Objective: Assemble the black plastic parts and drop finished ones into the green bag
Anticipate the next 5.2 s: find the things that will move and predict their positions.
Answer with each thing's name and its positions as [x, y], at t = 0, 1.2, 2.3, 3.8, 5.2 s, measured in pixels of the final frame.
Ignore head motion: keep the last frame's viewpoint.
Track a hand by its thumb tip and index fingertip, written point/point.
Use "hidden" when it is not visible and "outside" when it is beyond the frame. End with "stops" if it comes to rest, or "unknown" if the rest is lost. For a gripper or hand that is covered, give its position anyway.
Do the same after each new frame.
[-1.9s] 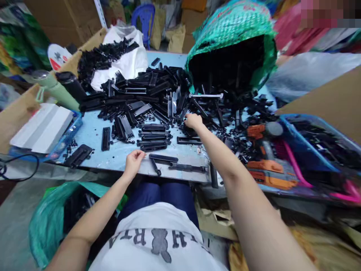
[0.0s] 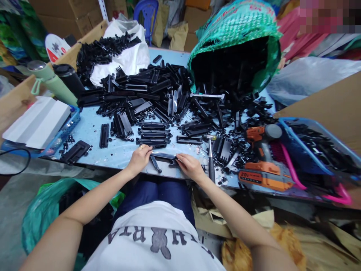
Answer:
black plastic hinged bracket: [164, 157] [166, 156] [153, 156] [151, 150] [152, 151]
black plastic hinged bracket: [186, 166] hidden hidden [169, 162] [166, 169]
left hand: [152, 151]/[154, 149] [176, 169]/[175, 157] [156, 163]/[159, 157] [150, 150]/[150, 146] [164, 170]/[177, 166]
right hand: [179, 161]/[175, 156] [182, 168]/[179, 159] [145, 144]/[145, 130] [170, 166]/[167, 157] [205, 115]/[206, 110]

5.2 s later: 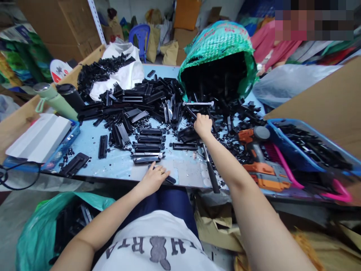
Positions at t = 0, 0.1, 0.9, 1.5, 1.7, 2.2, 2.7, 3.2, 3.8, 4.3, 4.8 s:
black plastic hinged bracket: [164, 176] [163, 174] [152, 170] [152, 169] [152, 170] [153, 170] [151, 171] [150, 172] [160, 168] stops
long black plastic arm: hidden hidden [171, 178] [171, 180] [170, 182] [170, 182] [170, 179] [170, 176] [182, 175] stops
left hand: [161, 177]/[173, 173] [160, 173]/[171, 170] [168, 170]/[171, 168] [170, 187]/[166, 169] [169, 191]/[166, 170] [168, 192]/[167, 172] [169, 188]/[165, 168] [168, 183]/[165, 170] [172, 143]/[174, 145] [144, 163]/[142, 163] [146, 166]/[149, 163]
right hand: [197, 122]/[198, 118] [198, 121]/[199, 119] [177, 182]/[175, 175] [176, 184]/[180, 181] [174, 186]/[179, 183] [174, 188]/[178, 185] [175, 184]/[180, 181] [175, 181]/[178, 176] [189, 166]/[189, 164] [207, 141]/[206, 140] [179, 157]/[181, 156]

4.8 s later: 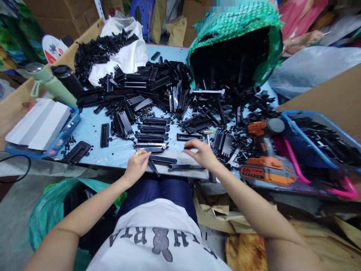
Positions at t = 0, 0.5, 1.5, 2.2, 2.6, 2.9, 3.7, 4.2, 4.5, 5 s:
orange cordless drill: [267, 149] [267, 149] [267, 149] [267, 149] [267, 149] [267, 149] [268, 152] [265, 151] [277, 135] [163, 105]
black plastic hinged bracket: [162, 160] [162, 159] [162, 161] [163, 162] [166, 163] [173, 196] [140, 160] stops
long black plastic arm: [187, 167] [187, 167] [187, 167] [185, 167] [183, 173] [185, 204] hidden hidden hidden hidden
left hand: [149, 157]/[152, 153] [148, 158]/[152, 154] [155, 170]/[151, 173] [163, 170]/[164, 162] [172, 169]/[166, 161] [167, 185]/[161, 182] [159, 160]/[153, 143] [169, 124]/[160, 116] [171, 135]/[161, 123] [170, 139]/[164, 125]
right hand: [184, 149]/[186, 147] [176, 163]/[173, 163] [150, 165]/[146, 155] [169, 172]/[171, 155] [182, 169]/[191, 168] [192, 203]/[197, 190] [256, 144]/[272, 146] [248, 137]/[257, 143] [247, 126]/[251, 124] [151, 113]/[155, 111]

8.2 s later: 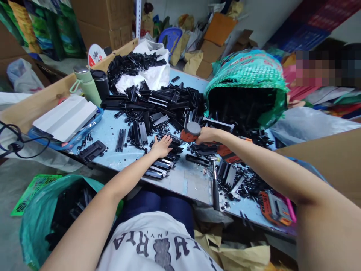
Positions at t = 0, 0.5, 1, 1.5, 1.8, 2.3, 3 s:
orange cordless drill: [209, 139] [204, 147] [202, 158] [199, 172] [193, 181] [276, 214] [292, 202]
left hand: [173, 147]/[174, 139] [173, 151]/[173, 143] [173, 174]/[167, 156] [163, 178]/[163, 161] [162, 179]/[164, 164] [165, 177]/[168, 166] [171, 181]/[171, 169]
right hand: [197, 144]/[199, 143] [194, 152]/[196, 152] [191, 160]/[191, 158] [187, 172]/[188, 169] [181, 181]/[182, 178] [237, 183]/[238, 178] [268, 174]/[282, 180]

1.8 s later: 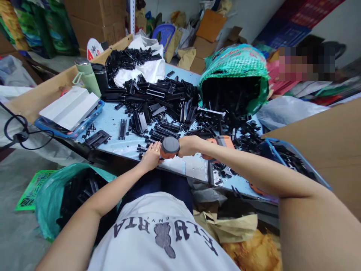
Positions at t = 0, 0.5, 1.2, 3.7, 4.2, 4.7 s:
orange cordless drill: [191, 148] [245, 168] [259, 165] stops
left hand: [162, 161]/[164, 149] [166, 159]/[167, 150] [171, 161]/[171, 152] unknown
right hand: [180, 157]/[181, 155] [227, 158]/[228, 155] [252, 150]/[264, 154] [79, 213]/[82, 209] [82, 212]/[84, 209] [134, 144]/[133, 142]

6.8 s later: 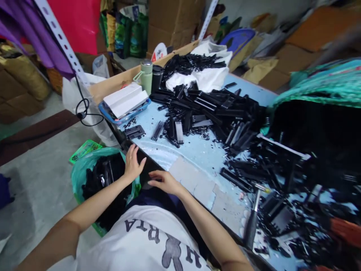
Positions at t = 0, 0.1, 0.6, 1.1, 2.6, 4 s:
black plastic channel piece: hidden hidden [189, 124] [198, 148] [215, 157] [212, 157]
short black plastic arm: hidden hidden hidden [162, 123] [195, 182] [189, 164]
left hand: [143, 158]/[137, 147] [157, 147]/[155, 137] [167, 133]/[164, 131] [163, 130]/[161, 128] [192, 183]/[195, 180] [193, 160]/[193, 159]
right hand: [150, 182]/[149, 173] [162, 163]/[161, 157] [183, 135]/[187, 129] [199, 151]/[204, 144] [203, 182]/[201, 185] [211, 158]/[214, 144]

